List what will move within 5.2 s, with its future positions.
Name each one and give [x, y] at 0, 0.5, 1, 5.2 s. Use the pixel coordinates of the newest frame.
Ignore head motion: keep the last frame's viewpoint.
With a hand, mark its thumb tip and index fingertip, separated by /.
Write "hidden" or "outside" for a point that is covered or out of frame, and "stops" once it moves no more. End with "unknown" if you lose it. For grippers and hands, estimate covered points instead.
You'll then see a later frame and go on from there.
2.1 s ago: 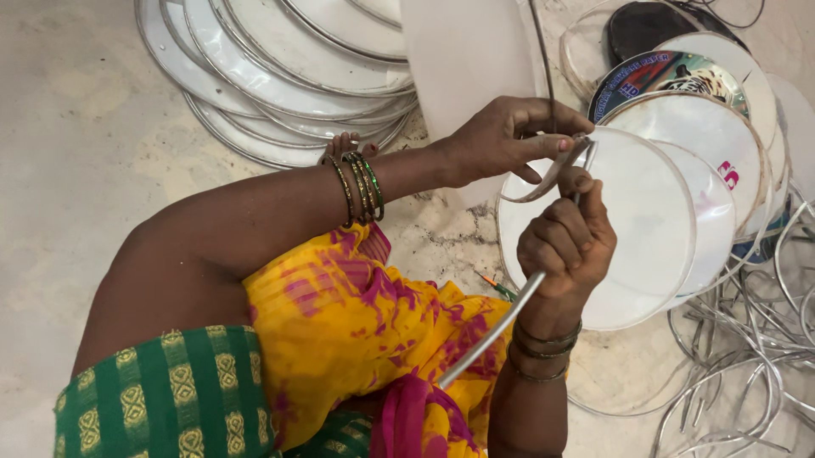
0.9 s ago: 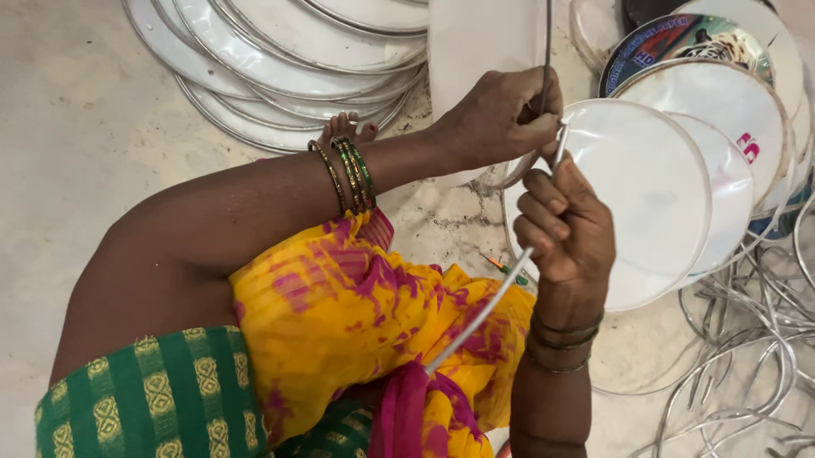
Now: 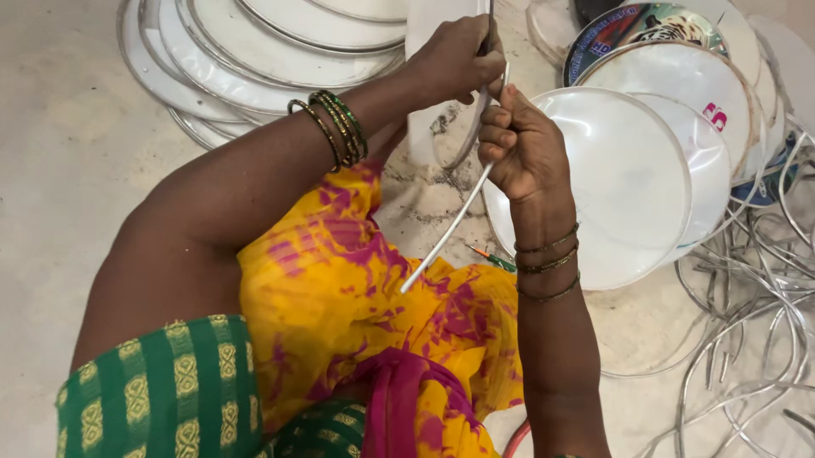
curved silver metal rim strip: [499, 121] [546, 172] [535, 179] [509, 187]
white drumhead sheet with black logo: [439, 57] [484, 52] [465, 51] [504, 79]
thin dark wire hoop: [492, 15] [567, 35] [524, 94] [512, 79]
left hand: [503, 59]/[493, 59] [556, 100]/[547, 94] [542, 53]/[510, 80] [499, 59]/[493, 43]
right hand: [515, 86]/[500, 87] [570, 128]/[556, 125] [551, 160]/[536, 152] [511, 180]/[494, 176]

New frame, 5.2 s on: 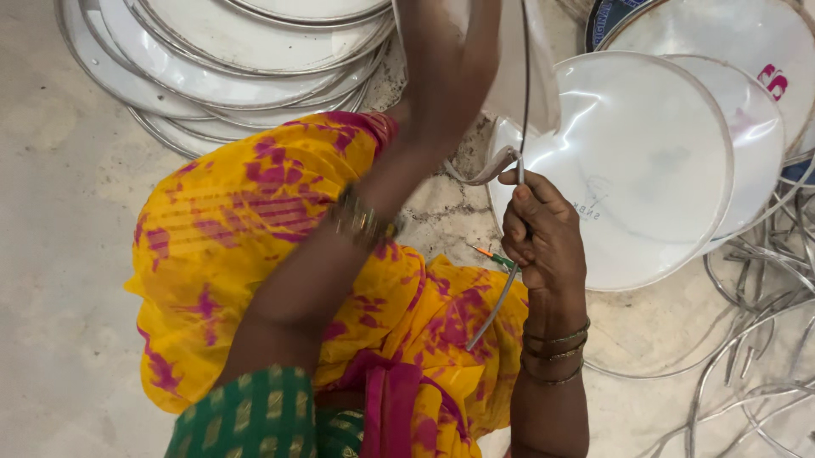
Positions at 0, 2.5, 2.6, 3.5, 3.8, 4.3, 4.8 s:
curved silver metal rim strip: [520, 191] [516, 186] [517, 186] [523, 180] [521, 174] [495, 167] [483, 159]
white drumhead sheet with black logo: [516, 57] hidden [522, 56] [527, 52] [529, 51] [542, 47] [542, 51]
thin dark wire hoop: [526, 57] hidden [538, 55] [534, 56] [533, 57] [504, 103] [495, 115]
right hand: [522, 183]/[502, 175] [521, 175]/[504, 185] [523, 175]/[504, 186] [530, 169]/[511, 180] [524, 167]/[506, 177] [497, 159]/[481, 168] [491, 155]/[472, 168]

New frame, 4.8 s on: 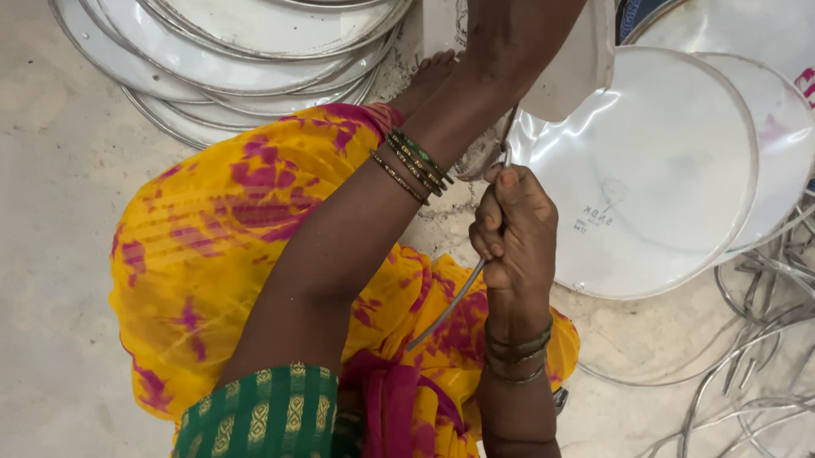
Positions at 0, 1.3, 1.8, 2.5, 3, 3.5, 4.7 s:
curved silver metal rim strip: [504, 172] [502, 195] [494, 183] [523, 132] [488, 120] [474, 130] [356, 103]
white drumhead sheet with black logo: [567, 57] [561, 56] [542, 18] stops
thin dark wire hoop: [512, 121] hidden hidden hidden [478, 0] [470, 12] hidden
left hand: outside/[565, 15] outside unknown
right hand: [513, 168]/[492, 180] [515, 184]/[515, 196] [511, 174]/[488, 178] [533, 120]/[504, 130] [506, 126]/[478, 144] [490, 141]/[466, 162] [568, 247]/[562, 238]

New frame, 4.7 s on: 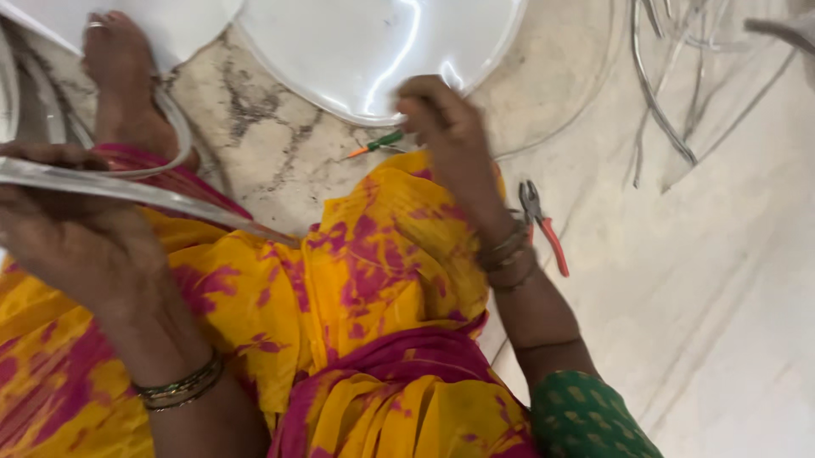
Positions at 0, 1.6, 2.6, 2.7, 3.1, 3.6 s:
curved silver metal rim strip: [89, 182] [158, 175] [112, 163] [130, 157] [167, 134] [157, 170]
long red-handled screwdriver: hidden hidden [485, 61] [485, 61] [485, 61] [507, 78]
left hand: [65, 197]/[98, 188] [36, 162]/[69, 174] outside/[22, 143] [13, 150]/[35, 140] [86, 123]/[124, 101] [139, 144]/[72, 124]
right hand: [406, 111]/[398, 105] [488, 103]/[479, 103] outside [521, 51]/[521, 50] [504, 99]/[513, 95] [494, 86]/[521, 68]

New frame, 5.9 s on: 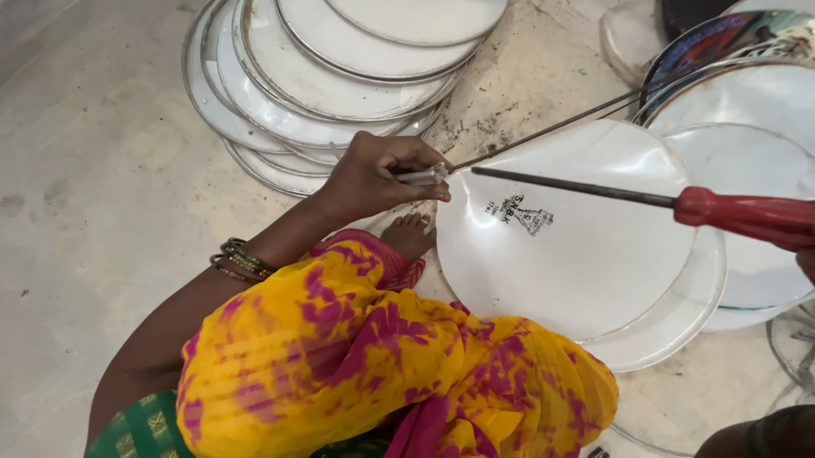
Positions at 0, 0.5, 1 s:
curved silver metal rim strip: [424, 176] [414, 180] [415, 136]
thin dark wire hoop: [560, 125] [544, 121] [572, 49]
left hand: [444, 193]/[444, 166] [428, 191]/[432, 170] [439, 150]/[436, 134]

